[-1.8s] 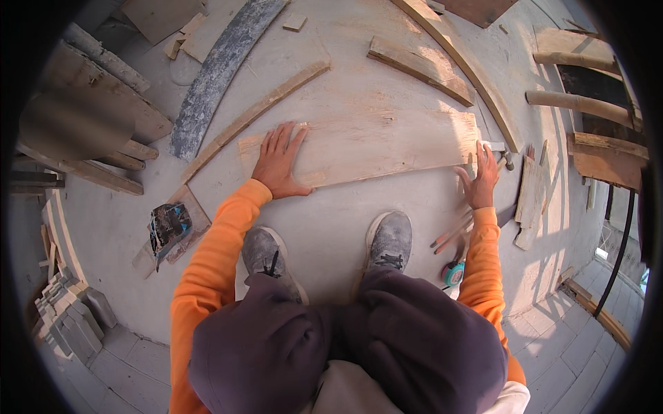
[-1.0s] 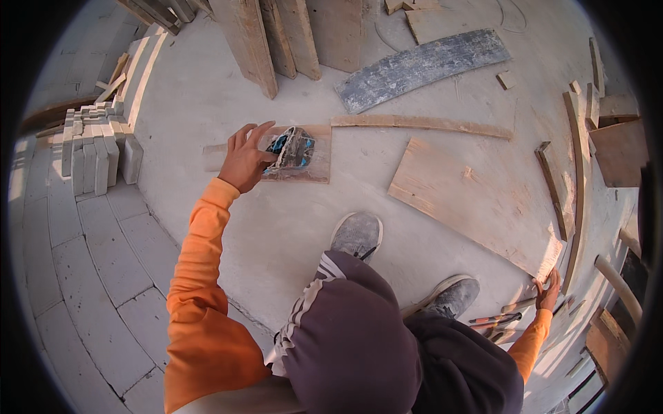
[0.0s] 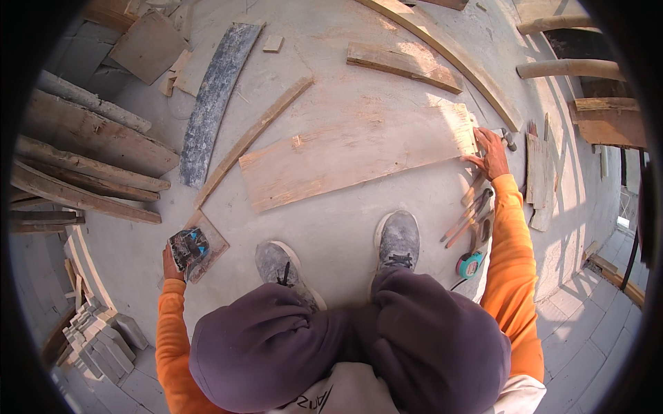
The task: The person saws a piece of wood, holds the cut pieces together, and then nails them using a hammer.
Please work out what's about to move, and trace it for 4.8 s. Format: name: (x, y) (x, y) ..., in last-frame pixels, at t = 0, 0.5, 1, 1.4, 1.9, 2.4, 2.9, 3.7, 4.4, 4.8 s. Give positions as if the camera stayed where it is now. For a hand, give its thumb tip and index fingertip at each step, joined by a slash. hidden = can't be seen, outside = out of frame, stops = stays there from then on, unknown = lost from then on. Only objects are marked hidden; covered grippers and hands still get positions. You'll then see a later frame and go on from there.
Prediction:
left hand: (189, 252)/(181, 240) (178, 260)/(168, 241) (186, 252)/(174, 236) (181, 257)/(179, 248) (159, 254)/(161, 255) (157, 251)/(159, 254) (185, 273)/(188, 273) (198, 252)/(198, 239) (184, 237)/(194, 231) (182, 254)/(181, 255)

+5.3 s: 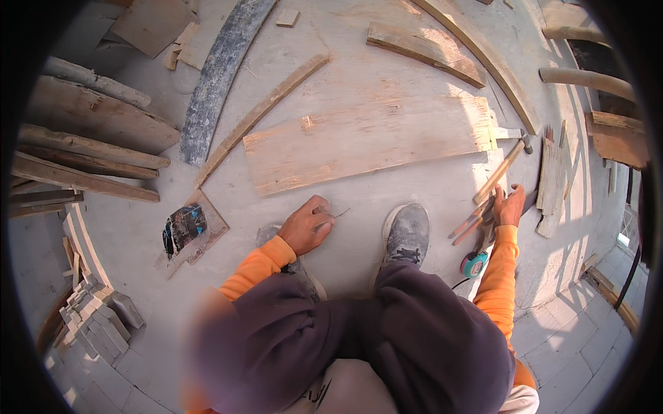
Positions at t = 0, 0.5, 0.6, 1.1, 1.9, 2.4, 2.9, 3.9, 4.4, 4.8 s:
ball-peen hammer with wooden handle: (504, 167) (504, 167) (507, 165) (532, 161) (370, 187) (371, 189) (369, 189) (388, 182) (444, 182) (465, 189)
left hand: (329, 223)/(330, 222) (335, 183)/(335, 178) (332, 172)/(335, 167) (345, 165)/(346, 162) (348, 168)/(352, 164) (349, 167)/(351, 164) (348, 167)/(351, 165) (349, 171)/(350, 162) (343, 178)/(352, 159) (344, 177)/(352, 159)
right hand: (497, 184)/(513, 183) (497, 190)/(507, 191) (499, 181)/(507, 182) (521, 168)/(517, 170) (411, 220)/(409, 194) (410, 220)/(409, 194) (404, 221)/(404, 196) (412, 217)/(417, 194) (447, 220)/(455, 203) (455, 223)/(462, 209)

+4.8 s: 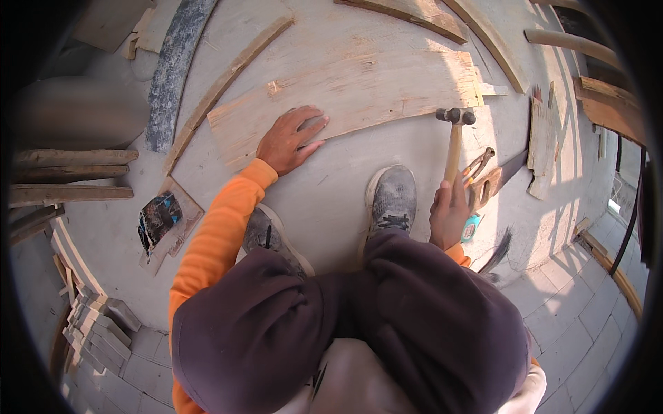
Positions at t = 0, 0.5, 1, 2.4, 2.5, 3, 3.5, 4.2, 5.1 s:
ball-peen hammer with wooden handle: (455, 145) (430, 147) (376, 131) (381, 144) (367, 147) (372, 143) (373, 146) (369, 144) (391, 135)
left hand: (318, 143)/(325, 122) (316, 144)/(326, 123) (325, 139)/(325, 110) (329, 149)/(333, 117) (329, 149)/(334, 118) (331, 150)/(333, 119) (335, 147)/(321, 96) unknown
right hand: (444, 184)/(450, 169) (431, 195)/(439, 175) (396, 177)/(397, 150) (394, 187)/(396, 163) (391, 186)/(390, 163) (391, 188)/(391, 163) (391, 187)/(392, 163) (388, 185)/(393, 162) (393, 185)/(398, 161)

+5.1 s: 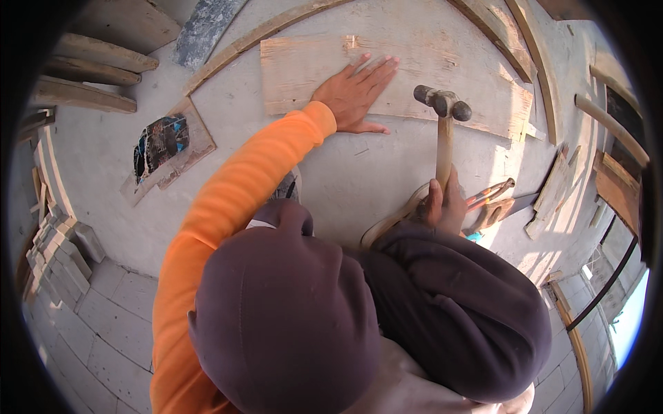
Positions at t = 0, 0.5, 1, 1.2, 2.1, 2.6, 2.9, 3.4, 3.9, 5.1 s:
ball-peen hammer with wooden handle: (444, 136) (418, 136) (420, 136) (426, 138) (486, 179) (475, 149) (483, 149) (493, 150) (489, 144) (498, 155)
left hand: (390, 130)/(395, 68) (389, 131)/(394, 68) (390, 133)/(395, 68) (389, 129)/(395, 74) (404, 123)/(407, 122) (465, 116)/(468, 114) (455, 111)/(459, 110) (454, 110)/(458, 110) (453, 110)/(458, 109) (443, 120)/(464, 101)
right hand: (429, 181)/(441, 161) (424, 180)/(433, 158) (425, 179)/(432, 156) (431, 183)/(441, 161) (469, 211)/(479, 199) (467, 186)/(478, 170) (475, 189)/(481, 174) (480, 195)/(490, 176) (477, 190)/(489, 171) (484, 197)/(494, 180)

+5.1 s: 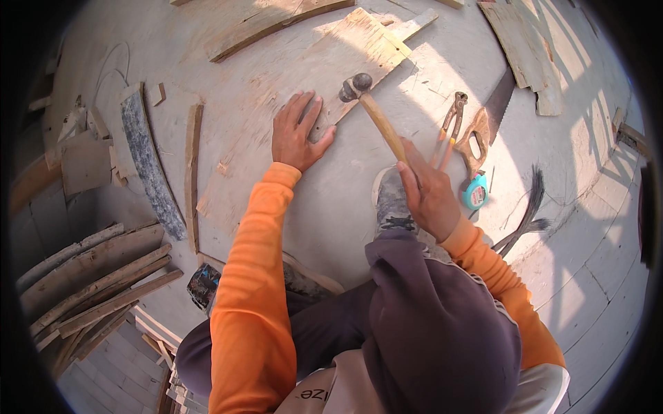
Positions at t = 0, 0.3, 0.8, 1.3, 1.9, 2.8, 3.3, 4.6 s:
ball-peen hammer with wooden handle: (377, 116) (379, 116) (372, 123) (382, 107) (376, 120) (403, 107) (373, 123) (388, 108)
black and blue plastic bag of nails: (203, 286) (203, 286) (203, 286) (203, 286) (203, 286) (203, 286) (203, 286) (214, 279)
left hand: (332, 129)/(323, 100) (334, 128)/(323, 102) (343, 124)/(309, 85) (344, 123)/(308, 83) (345, 121)/(305, 82) (347, 124)/(309, 82) (347, 127)/(307, 85) (206, 309)/(209, 301)

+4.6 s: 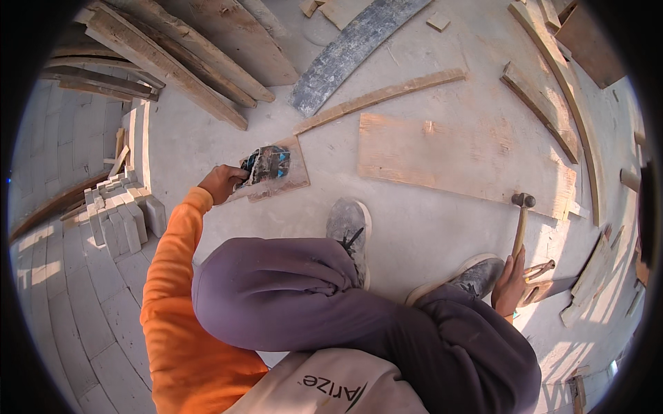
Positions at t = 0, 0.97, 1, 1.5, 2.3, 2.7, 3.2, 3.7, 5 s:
ball-peen hammer with wooden handle: (521, 225) (511, 226) (511, 226) (536, 263) (545, 234) (554, 242) (564, 229) (564, 229) (573, 245)
black and blue plastic bag of nails: (266, 166) (258, 157) (257, 157) (251, 155) (359, 190) hidden hidden hidden hidden
left hand: (236, 180)/(244, 177) (249, 145)/(259, 144) (249, 145)/(259, 144) (254, 151)/(255, 155) (414, 66)/(417, 64) (567, 184)/(570, 184) (556, 193)/(559, 193) stops
right hand: (511, 259)/(522, 245) (504, 260)/(514, 247) (505, 260)/(515, 247) (524, 285)/(533, 277) (536, 266)/(544, 259) (539, 269)/(557, 267) (567, 227)/(569, 223) (561, 209)/(557, 208) (567, 264)/(564, 256)

